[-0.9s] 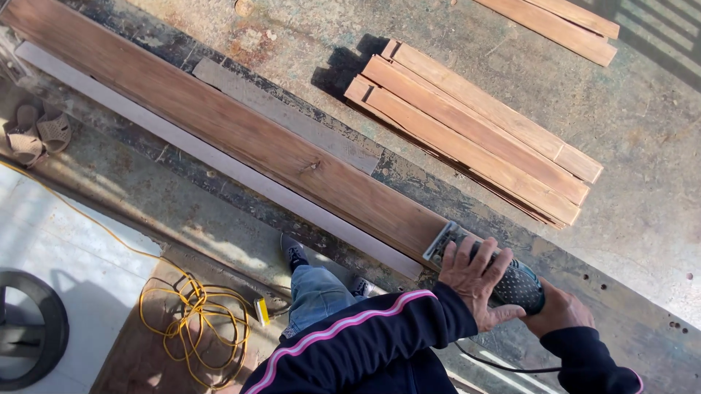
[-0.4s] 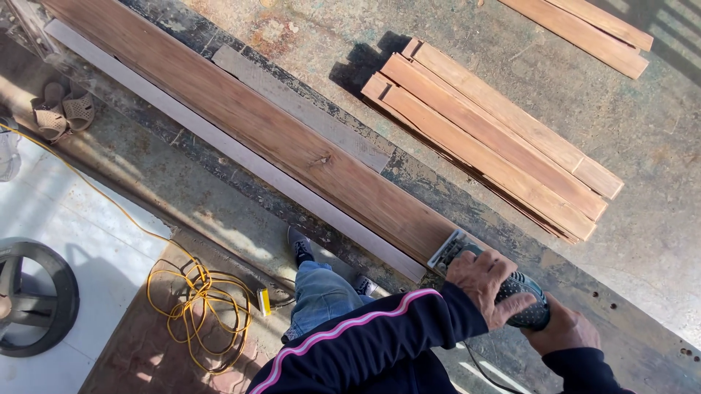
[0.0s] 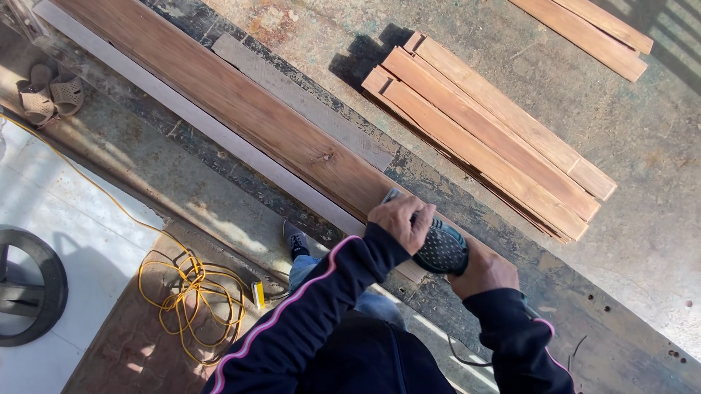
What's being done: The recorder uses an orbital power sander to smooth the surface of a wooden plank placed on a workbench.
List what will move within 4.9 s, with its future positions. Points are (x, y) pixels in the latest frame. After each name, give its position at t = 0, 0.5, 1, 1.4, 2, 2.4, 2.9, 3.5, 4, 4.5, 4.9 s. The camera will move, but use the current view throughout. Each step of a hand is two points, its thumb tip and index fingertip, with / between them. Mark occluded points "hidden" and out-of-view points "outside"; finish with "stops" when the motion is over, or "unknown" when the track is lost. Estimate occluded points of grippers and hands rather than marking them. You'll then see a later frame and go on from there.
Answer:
dark green orbital power sander: (429, 241) (353, 188) (413, 226) (470, 259) (491, 252) (437, 214) (404, 179) (474, 233) (519, 267) (510, 283) (557, 325)
left hand: (431, 206)/(419, 216) (334, 145)/(331, 158) (403, 187)/(395, 200) (423, 211)/(407, 184) (372, 230)/(358, 191) (404, 181)/(385, 146) (414, 147)/(400, 141) (501, 219)/(480, 200) (552, 274)/(541, 239) (539, 285)/(532, 251) (338, 240)/(335, 230)
right hand: (448, 270)/(459, 244) (377, 211)/(388, 194) (425, 256)/(436, 219) (486, 299)/(506, 263) (510, 290)/(531, 274) (459, 247)/(472, 225) (416, 204)/(427, 186) (481, 264)/(499, 244) (525, 303)/(542, 285) (514, 317)/(533, 300) (556, 366)/(570, 370)

